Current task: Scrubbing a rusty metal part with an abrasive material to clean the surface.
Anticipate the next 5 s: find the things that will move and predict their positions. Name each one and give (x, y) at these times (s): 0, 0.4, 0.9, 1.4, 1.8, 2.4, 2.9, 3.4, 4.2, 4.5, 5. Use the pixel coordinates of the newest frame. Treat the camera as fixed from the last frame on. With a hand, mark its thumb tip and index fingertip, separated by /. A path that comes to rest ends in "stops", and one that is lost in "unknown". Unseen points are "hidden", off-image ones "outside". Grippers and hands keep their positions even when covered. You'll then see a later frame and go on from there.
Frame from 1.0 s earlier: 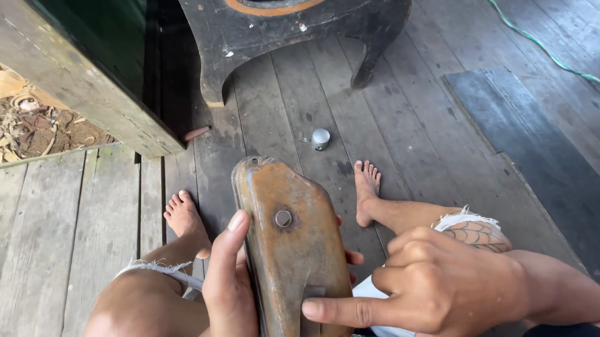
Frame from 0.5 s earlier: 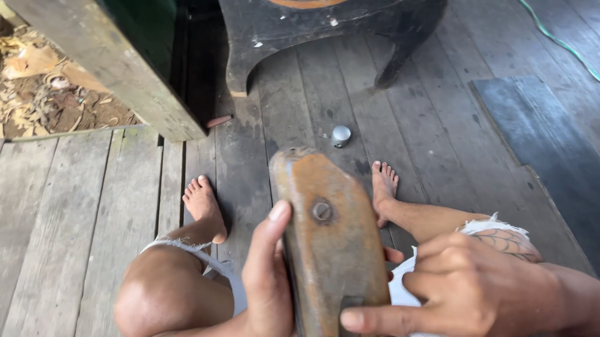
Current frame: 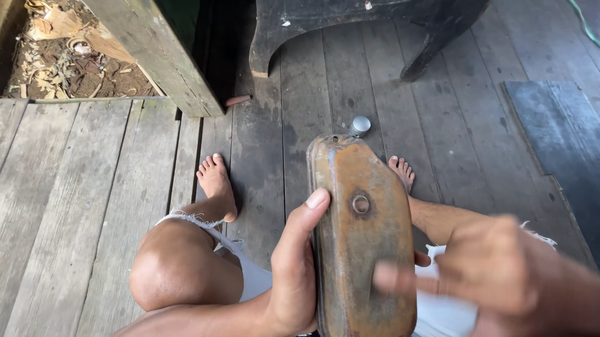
rusty metal cover: (364, 240) (363, 242) (359, 237) (357, 236) (360, 236) (362, 237) (374, 241) (375, 244) (373, 241) stops
small dark sandpaper piece: (384, 279) (375, 309) (373, 244) (375, 237) (377, 244) (373, 277) (369, 303) (371, 292) (374, 272) (367, 294) (366, 274)
left hand: (314, 193)/(402, 197) (316, 195)/(398, 196) (302, 184)/(393, 189) (301, 191)/(360, 174) (307, 191)/(368, 182) (314, 190)/(388, 195) (335, 184)/(415, 197) (333, 192)/(391, 196) (329, 187)/(381, 190) (336, 187)/(405, 192) (331, 189)/(383, 184)
right hand: (427, 317)/(386, 273) (422, 316)/(379, 303) (467, 305)/(518, 209) (427, 324)/(377, 253) (438, 332)/(380, 260) (392, 299)/(368, 307) (378, 298)/(362, 309) (387, 282)/(369, 287) (412, 317)/(370, 274) (389, 288)/(363, 294) (393, 289)/(366, 288)

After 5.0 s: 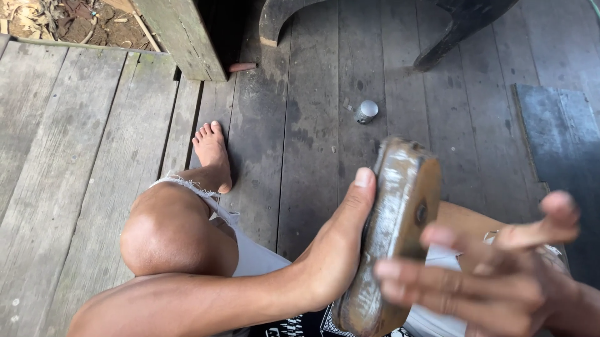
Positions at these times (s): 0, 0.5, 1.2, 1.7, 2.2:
small dark sandpaper piece: (384, 270) (387, 250) (385, 248) (384, 256) (422, 243)
left hand: (361, 177)/(408, 178) (354, 173)/(406, 177) (356, 173)/(394, 183) (360, 175)/(402, 178) (339, 168)/(405, 172)
right hand: (407, 288)/(378, 283) outside/(390, 253) outside/(385, 251) (440, 322)/(385, 262) (457, 276)/(426, 261)

